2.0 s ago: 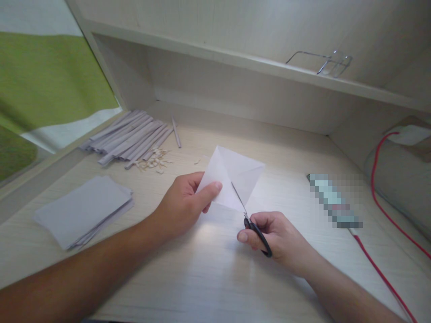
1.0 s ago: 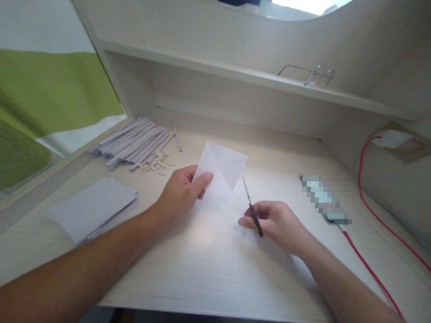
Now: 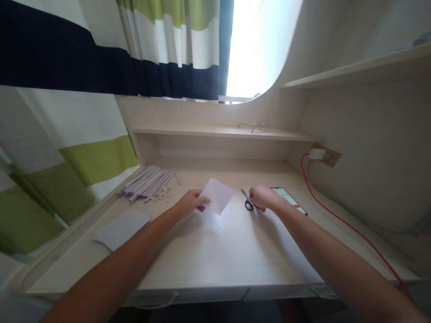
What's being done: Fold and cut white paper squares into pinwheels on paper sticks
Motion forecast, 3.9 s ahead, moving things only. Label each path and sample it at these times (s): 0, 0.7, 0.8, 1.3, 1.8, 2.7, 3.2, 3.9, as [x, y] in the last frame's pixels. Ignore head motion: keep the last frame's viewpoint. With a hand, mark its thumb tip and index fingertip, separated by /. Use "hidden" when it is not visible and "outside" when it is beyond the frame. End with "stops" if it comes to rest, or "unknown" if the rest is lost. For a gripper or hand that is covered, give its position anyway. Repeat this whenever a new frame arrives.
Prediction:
left hand: [212, 201]/[210, 204] [210, 196]/[208, 193] [211, 194]/[208, 192] [217, 204]/[217, 206] [214, 202]/[215, 205] [215, 202]/[216, 205] [213, 199]/[212, 202] [212, 197]/[211, 200]
right hand: [245, 199]/[248, 197] [229, 198]/[230, 196] [229, 198]/[230, 200] [228, 204]/[228, 203] [229, 209]/[223, 207] [224, 207]/[223, 205] [224, 209]/[222, 207] [224, 212]/[221, 210]

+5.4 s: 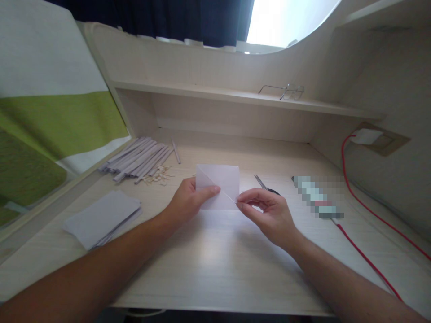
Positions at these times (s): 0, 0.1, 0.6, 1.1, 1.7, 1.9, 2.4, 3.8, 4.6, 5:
right hand: [239, 205]/[238, 203] [239, 205]/[239, 203] [238, 207]/[237, 205] [238, 204]/[238, 204] [237, 205]/[240, 203] [237, 205]/[241, 202] [237, 204]/[241, 201] [238, 204]/[238, 205] [242, 199]/[244, 200] [253, 186]/[254, 187]

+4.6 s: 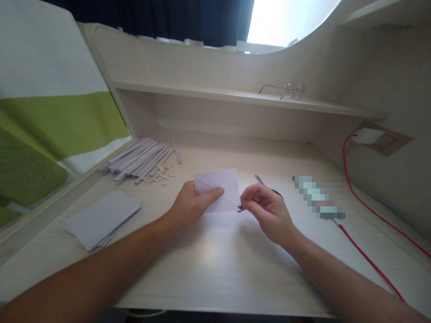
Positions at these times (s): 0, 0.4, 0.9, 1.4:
creased white paper square: [219, 189] [218, 189] [217, 186] [211, 178]
black-handled scissors: [263, 185] [263, 185] [271, 191] [267, 190]
left hand: [226, 190]/[224, 191] [225, 190]/[223, 191] [225, 189]/[220, 192] [217, 180]/[213, 181]
right hand: [243, 200]/[244, 200] [254, 187]/[255, 187] [272, 199]/[278, 202] [263, 197]/[267, 192]

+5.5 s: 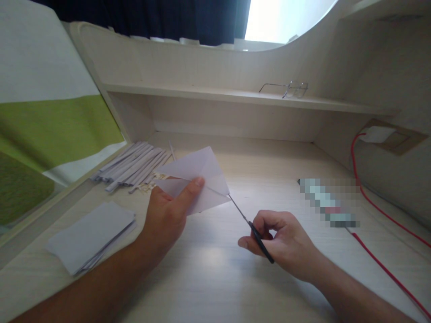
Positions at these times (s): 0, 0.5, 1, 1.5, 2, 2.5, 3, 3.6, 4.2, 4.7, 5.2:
creased white paper square: hidden hidden [205, 184] [229, 226] [224, 208] [217, 196] [215, 191] [220, 199] [223, 203] stops
black-handled scissors: [251, 225] [252, 227] [261, 208] [269, 206] [269, 204] [259, 206] [251, 222] [254, 239] stops
right hand: [238, 245]/[263, 245] [237, 245]/[266, 244] [245, 219]/[257, 224] [250, 217]/[258, 225] [248, 212]/[253, 221] [245, 215]/[252, 220] [253, 231]/[257, 227] [254, 226]/[245, 217] [250, 230]/[244, 228] [249, 224]/[246, 225] [250, 222]/[247, 223]

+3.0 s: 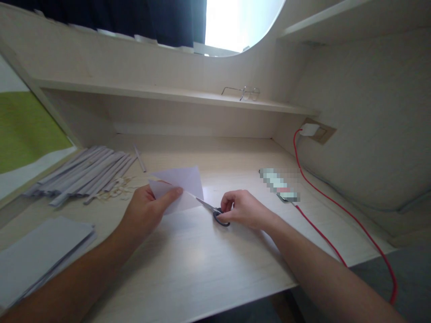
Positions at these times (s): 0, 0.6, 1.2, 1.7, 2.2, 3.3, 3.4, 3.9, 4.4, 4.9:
creased white paper square: [180, 188] [185, 194] [187, 198] stops
black-handled scissors: [215, 211] [207, 219] stops
left hand: [185, 190]/[182, 197] [188, 196]/[189, 202] [192, 199]/[193, 202] [194, 203]/[192, 207] stops
right hand: [220, 219]/[224, 215] [215, 212]/[206, 206] [211, 216]/[206, 215] [211, 212]/[209, 213] [212, 210]/[210, 211] [212, 211]/[209, 209] [211, 211]/[209, 210] [212, 211]/[210, 213] [212, 210]/[213, 208] [213, 210]/[213, 210]

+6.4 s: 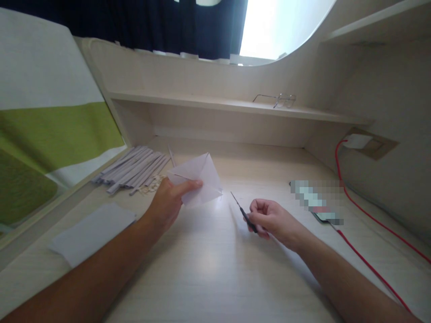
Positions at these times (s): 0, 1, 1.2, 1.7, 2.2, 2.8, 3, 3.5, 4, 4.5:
right hand: [246, 219]/[256, 221] [236, 236]/[239, 232] [235, 233]/[238, 233] [232, 233]/[235, 234] [233, 232]/[238, 236] [232, 232]/[242, 237] [232, 232]/[242, 237] [233, 232]/[247, 237] [232, 233]/[250, 237] [234, 231]/[249, 228]

